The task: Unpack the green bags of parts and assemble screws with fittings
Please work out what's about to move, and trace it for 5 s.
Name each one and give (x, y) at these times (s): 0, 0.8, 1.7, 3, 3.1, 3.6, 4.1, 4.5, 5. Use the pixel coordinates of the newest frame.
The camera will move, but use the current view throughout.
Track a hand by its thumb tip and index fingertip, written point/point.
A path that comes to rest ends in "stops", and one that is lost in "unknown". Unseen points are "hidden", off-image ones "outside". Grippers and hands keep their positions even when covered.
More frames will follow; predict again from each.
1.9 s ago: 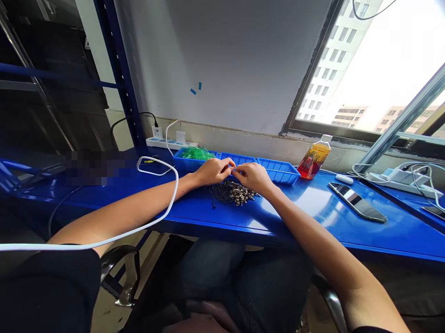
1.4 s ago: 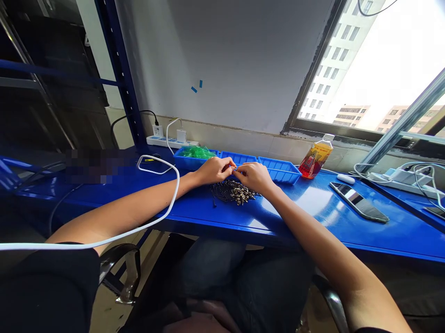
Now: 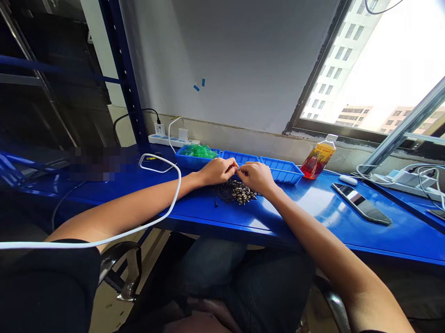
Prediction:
left hand: (234, 170)/(235, 171) (234, 171)/(237, 170) (233, 167)/(234, 167) (233, 167)/(233, 167) (233, 167)/(233, 166) (234, 166)/(234, 164) (233, 167)/(236, 162) stops

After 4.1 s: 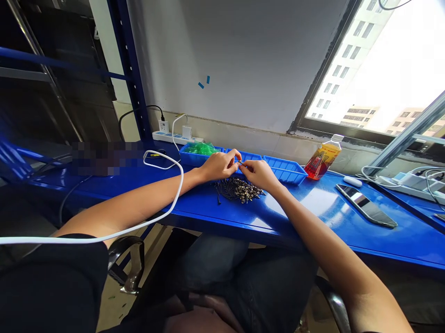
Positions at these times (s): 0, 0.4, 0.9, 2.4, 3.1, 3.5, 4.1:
right hand: (240, 167)/(241, 175) (237, 165)/(242, 178) (241, 164)/(238, 175) (244, 163)/(245, 170) (243, 165)/(240, 161) (244, 167)/(241, 169) (243, 167)/(242, 173)

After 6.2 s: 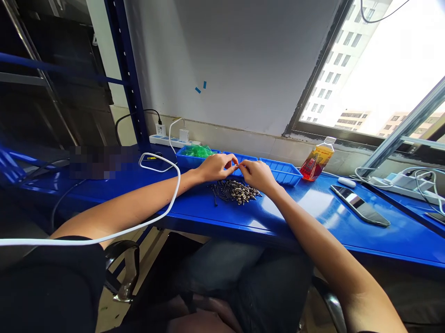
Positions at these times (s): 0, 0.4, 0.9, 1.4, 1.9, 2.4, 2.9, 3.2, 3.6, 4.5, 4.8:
small dark screw with metal fitting: (238, 166) (237, 163) (239, 164) (238, 165) (238, 165) (238, 165) (239, 166) (238, 166) (238, 166) (273, 158) (275, 164)
left hand: (237, 168)/(236, 166) (236, 170)/(235, 167) (236, 169)/(237, 166) (234, 170)/(235, 169) (235, 169)/(236, 167) (236, 170)/(235, 167) (237, 170)/(237, 167) (236, 169)/(236, 167) (237, 170)/(236, 169) (236, 180)/(238, 178) (235, 181)/(236, 182)
right hand: (240, 166)/(238, 171) (240, 165)/(237, 162) (241, 165)/(240, 165) (239, 167)/(238, 168) (240, 167)/(238, 171) (241, 167)/(237, 170) (241, 167)/(238, 168) (242, 168)/(238, 167) (241, 167)/(238, 168) (275, 159)/(271, 161) (277, 166)/(274, 166)

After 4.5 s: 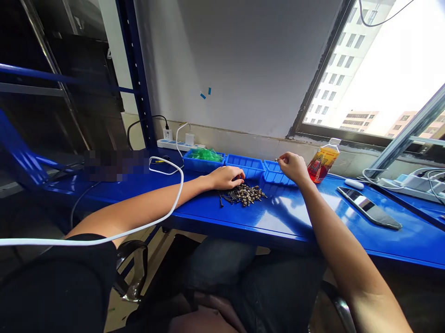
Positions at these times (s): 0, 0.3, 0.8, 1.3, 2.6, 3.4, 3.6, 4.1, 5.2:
left hand: (241, 182)/(243, 180) (240, 182)/(241, 184) (237, 180)/(241, 184) (237, 181)/(241, 185) (239, 182)/(240, 185) (243, 174)/(241, 179) (243, 173)/(242, 179) stops
right hand: (279, 161)/(276, 163) (282, 168)/(278, 168) (281, 167)/(277, 167) (280, 161)/(275, 163) (255, 182)/(247, 186) (248, 173)/(240, 172) stops

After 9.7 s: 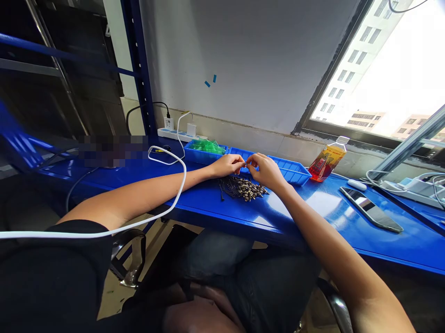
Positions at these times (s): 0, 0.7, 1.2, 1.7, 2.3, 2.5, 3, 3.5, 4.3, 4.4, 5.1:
small dark screw with metal fitting: (245, 164) (247, 164) (246, 165) (245, 165) (245, 165) (246, 167) (246, 166) (247, 164) (248, 163) (248, 163) (278, 162)
left hand: (245, 165)/(243, 169) (245, 167)/(244, 167) (242, 168)/(243, 168) (243, 169)/(244, 168) (241, 169)/(243, 168) (240, 169)/(244, 167) (242, 168)/(245, 169) (242, 167)/(245, 165) (245, 166)/(245, 164) (244, 166)/(245, 164) (237, 176)/(238, 178)
right hand: (248, 166)/(245, 166) (249, 165)/(246, 167) (247, 166)/(246, 170) (248, 166)/(245, 169) (246, 165)/(247, 173) (247, 166)/(247, 173) (248, 167)/(246, 168) (248, 164)/(247, 169) (249, 162)/(247, 169) (249, 162)/(248, 169) (279, 162)/(276, 163)

